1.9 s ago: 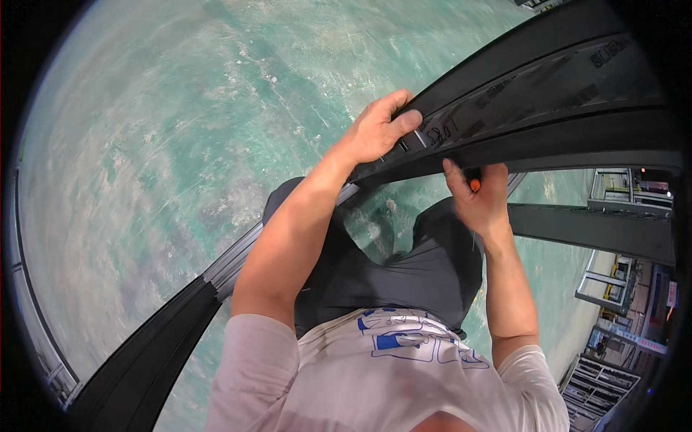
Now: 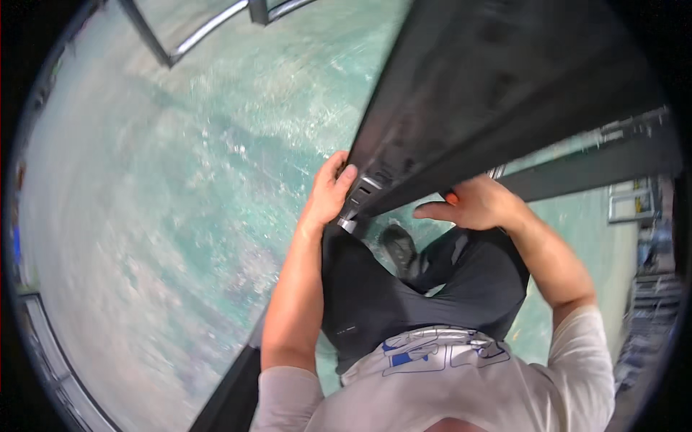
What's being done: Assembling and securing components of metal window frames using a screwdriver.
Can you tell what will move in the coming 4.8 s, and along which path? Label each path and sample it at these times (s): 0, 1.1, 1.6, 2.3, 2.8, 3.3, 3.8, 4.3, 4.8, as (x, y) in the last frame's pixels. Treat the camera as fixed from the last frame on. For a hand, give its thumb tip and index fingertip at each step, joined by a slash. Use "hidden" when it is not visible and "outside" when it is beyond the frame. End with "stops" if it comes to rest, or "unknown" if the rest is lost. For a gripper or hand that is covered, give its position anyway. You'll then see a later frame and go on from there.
black and orange T-handle driver: (451, 198) (435, 196) (416, 194) (406, 193) (391, 200) (394, 197) (410, 168) (422, 161) (439, 173)
black sliding window sash with lock: (454, 92) (320, 47) (270, 65) (262, 54) (196, 94) (230, 91) (301, 107) (352, 67) (430, 84)
black sliding window sash: (508, 146) (424, 80) (352, 19) (302, 96) (263, 211) (308, 206) (391, 55) (448, 59) (483, 110)
left hand: (358, 166)/(356, 156) (347, 188)/(340, 155) (340, 182)/(328, 149) (367, 172)/(327, 120) (369, 168)/(338, 134) (361, 125)/(348, 122) (308, 145)/(322, 118) (334, 122)/(347, 106) (399, 111)/(382, 116)
right hand: (420, 218)/(425, 191) (410, 210)/(411, 181) (403, 212)/(387, 180) (399, 194)/(386, 188) (385, 201)/(383, 194) (386, 215)/(387, 191) (394, 190)/(400, 166) (401, 179)/(403, 146) (411, 184)/(405, 165)

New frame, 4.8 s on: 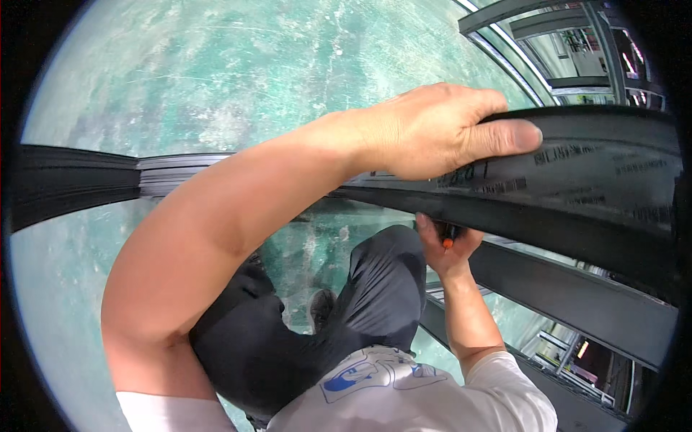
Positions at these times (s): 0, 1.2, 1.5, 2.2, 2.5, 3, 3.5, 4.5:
black and orange T-handle driver: (448, 237) (441, 260) (432, 259) (476, 228) (437, 233) (439, 202) (435, 190) (437, 170)
black sliding window sash with lock: (562, 162) (582, 183) (577, 179) (555, 134) (444, 83) outside outside outside
black sliding window sash: (551, 232) (558, 287) (552, 287) (556, 214) (536, 185) stops
left hand: (534, 140)/(490, 139) (529, 169)/(480, 145) (524, 163)/(474, 143) (444, 179)/(434, 117) (382, 204)/(384, 146) (373, 179)/(374, 155) (363, 168)/(358, 151) (358, 166)/(353, 151)
right hand: (417, 216)/(435, 197) (448, 222)/(427, 220) (433, 222)/(407, 220) (450, 207)/(474, 202) (434, 233)/(433, 230) (433, 206)/(428, 200) (434, 191)/(430, 190) (429, 170)/(428, 172)

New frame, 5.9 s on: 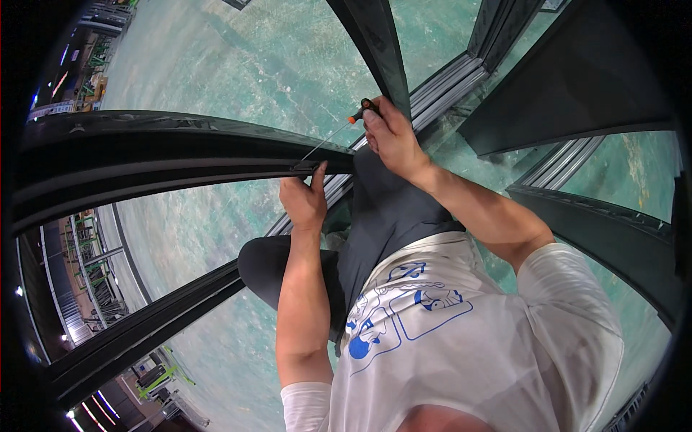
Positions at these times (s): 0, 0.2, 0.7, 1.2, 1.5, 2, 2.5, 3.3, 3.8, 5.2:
black and orange T-handle driver: (361, 111) (357, 116) (357, 121) (361, 130) (352, 118) (348, 118) (349, 123) (362, 122) (370, 108) (320, 154)
black sliding window sash with lock: (184, 151) (183, 151) (179, 147) (177, 146) (178, 151) (174, 154) (179, 151) (194, 65) (137, 44) (190, 109)
left hand: (320, 164)/(308, 163) (320, 164)/(307, 163) (320, 165)/(309, 162) (321, 164)/(308, 160) (321, 164)/(307, 161) (323, 165)/(308, 165) (325, 165)/(309, 163) (332, 160)/(311, 156) (340, 160)/(318, 159) (327, 167)/(310, 154)
right hand: (363, 115)/(362, 119) (359, 120)/(357, 122) (360, 126)/(365, 130) (365, 135)/(370, 132) (355, 121)/(361, 120) (354, 124)/(353, 112) (354, 114)/(356, 118) (365, 119)/(353, 108) (369, 114)/(366, 103) (318, 162)/(314, 166)

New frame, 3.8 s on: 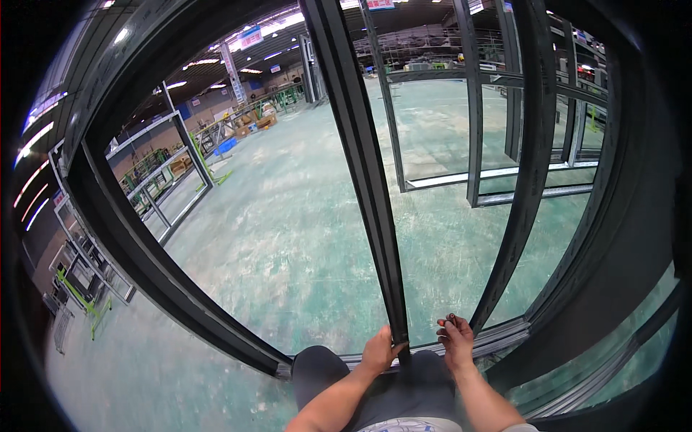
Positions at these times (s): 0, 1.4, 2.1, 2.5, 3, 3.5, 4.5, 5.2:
black and orange T-handle driver: (449, 321) (408, 328) (407, 328) (410, 329) (409, 329) (409, 329) (418, 337) (414, 333)
black sliding window sash with lock: (364, 162) (356, 237) (348, 239) (355, 248) (364, 246) (364, 251) (352, 247) (330, 242)
left hand: (406, 342)/(393, 333) (398, 340)/(396, 325) (398, 339)/(398, 326) (400, 338)/(398, 325) (400, 340)/(402, 325) (402, 342)/(407, 330) (404, 341)/(398, 328) (399, 342)/(393, 333)
right hand: (446, 324)/(448, 317) (404, 332)/(399, 333) (404, 332)/(397, 335) (405, 332)/(397, 334) (403, 332)/(395, 336) (405, 333)/(396, 337) (413, 339)/(407, 342) (404, 339)/(405, 338)

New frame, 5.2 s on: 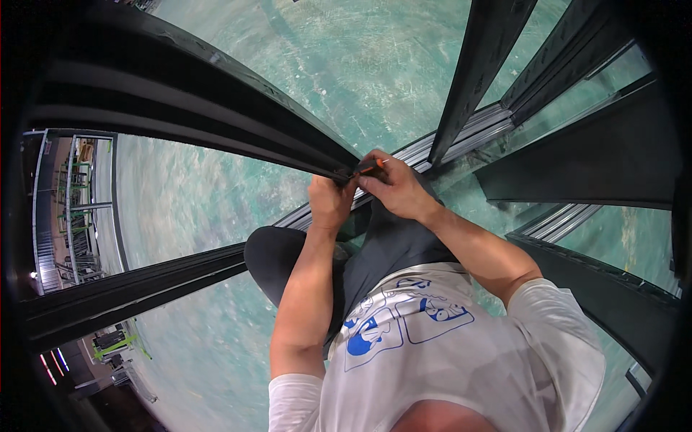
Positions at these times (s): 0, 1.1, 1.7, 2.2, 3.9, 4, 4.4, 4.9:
black and orange T-handle driver: (370, 166) (343, 165) (225, 65) hidden hidden hidden (344, 136) (358, 168)
black sliding window sash with lock: (211, 108) (156, 110) (163, 23) (140, 3) (268, 60) (237, 76) (217, 67) (204, 90)
left hand: (358, 177)/(346, 169) (342, 175)/(341, 167) (357, 169)/(343, 154) (363, 163)/(346, 150) (362, 162)/(346, 152) (360, 166)/(349, 154) (364, 169)/(348, 154) (359, 173)/(349, 164)
right hand: (360, 180)/(360, 176) (335, 168)/(334, 169) (156, 68)/(111, 62) unknown

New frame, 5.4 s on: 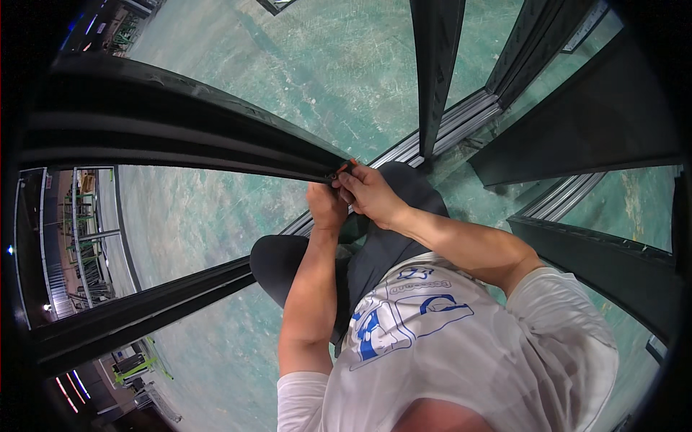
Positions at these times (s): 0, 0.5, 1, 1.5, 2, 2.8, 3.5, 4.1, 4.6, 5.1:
black and orange T-handle driver: (344, 170) (343, 169) (344, 170) (346, 169) (381, 146) (381, 137) (385, 144) (379, 132) (385, 134) (390, 140)
black sliding window sash with lock: (195, 124) (192, 130) (190, 129) (190, 126) (199, 138) (195, 140) (198, 142) (193, 136) (159, 115) (193, 68)
left hand: (342, 178)/(340, 166) (341, 178)/(340, 167) (340, 183)/(340, 168) (345, 180)/(341, 169) (352, 177)/(342, 173) (349, 175)/(339, 173) (350, 179)/(338, 179) (349, 173)/(337, 173) (352, 177)/(342, 174) (356, 175)/(339, 166)
right hand: (342, 172)/(338, 186) (339, 174)/(334, 189) (340, 175)/(335, 189) (341, 173)/(337, 188) (370, 154)/(371, 142) (380, 137)/(382, 132) (388, 146)/(376, 133) (384, 141)/(380, 116) (379, 134)/(381, 117) (389, 140)/(389, 132)

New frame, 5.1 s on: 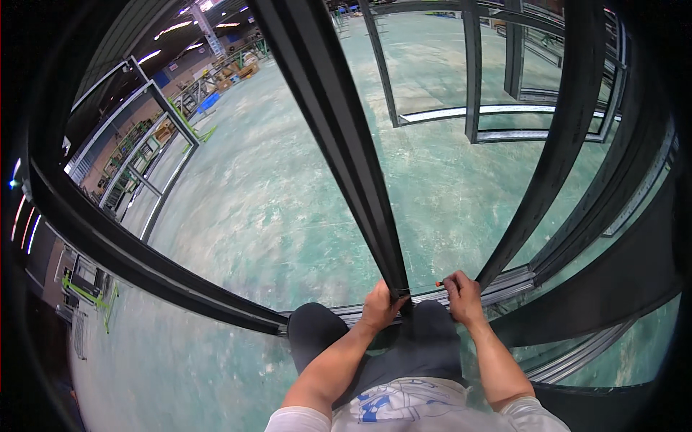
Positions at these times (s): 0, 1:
black sliding window sash with lock: (337, 140) (311, 193)
right hand: (445, 283)/(447, 277) (446, 268)/(446, 267)

